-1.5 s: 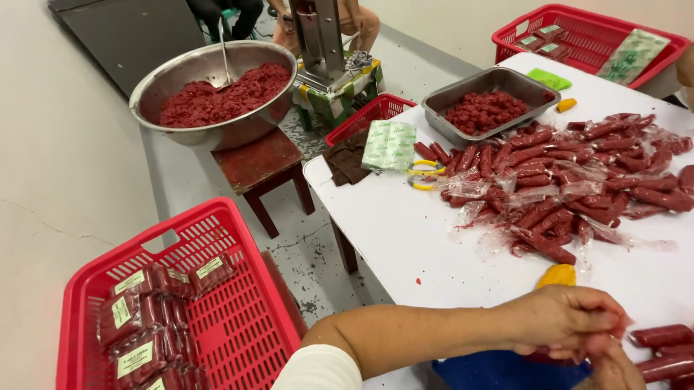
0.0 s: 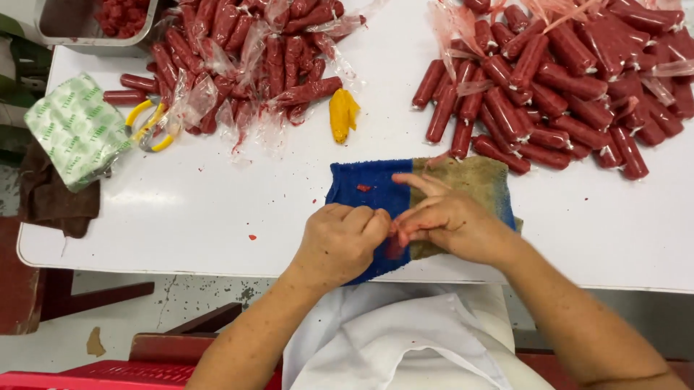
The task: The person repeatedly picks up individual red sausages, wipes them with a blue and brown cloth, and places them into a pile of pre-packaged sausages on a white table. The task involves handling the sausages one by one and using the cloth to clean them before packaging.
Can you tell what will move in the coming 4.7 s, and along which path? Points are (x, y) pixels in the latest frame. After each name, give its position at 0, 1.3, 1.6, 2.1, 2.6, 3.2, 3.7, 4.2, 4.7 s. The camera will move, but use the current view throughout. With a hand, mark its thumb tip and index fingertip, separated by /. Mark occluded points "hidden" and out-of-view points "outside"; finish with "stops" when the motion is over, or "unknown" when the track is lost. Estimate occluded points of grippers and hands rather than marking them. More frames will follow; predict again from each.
red sausage in clear plastic casing: (395, 241) (392, 231) (401, 237) (442, 103) hidden hidden hidden hidden hidden
red sausage in clear plastic casing: (308, 92) (308, 92) (308, 92) (309, 94) (327, 80) (383, 218) (376, 235) (347, 219) (318, 203)
left hand: (386, 216)/(382, 217) (391, 228)/(396, 202) (399, 184)/(395, 189) (331, 93)/(320, 80) (319, 103)/(320, 78) (359, 190)/(372, 170) (395, 238)/(372, 247) (391, 241)/(383, 192) (354, 220)/(350, 165)
right hand: (402, 233)/(397, 237) (389, 221)/(388, 209) (390, 217)/(385, 214) (435, 104)/(427, 77) (446, 74)/(440, 40) (459, 131)/(429, 149) (417, 229)/(387, 206) (368, 214)/(368, 214) (340, 208)/(333, 194)

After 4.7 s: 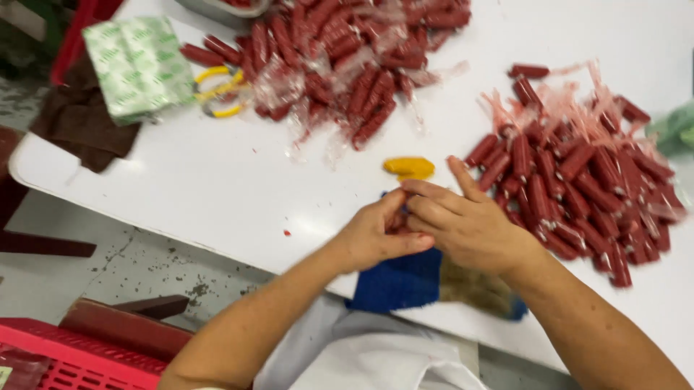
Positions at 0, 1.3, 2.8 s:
red sausage in clear plastic casing: (399, 221) (429, 221) (455, 276)
left hand: (430, 247)/(431, 197) (439, 218)/(442, 216) (455, 305)/(454, 267)
right hand: (416, 232)/(406, 218) (457, 219)/(448, 227) (462, 280)/(452, 279)

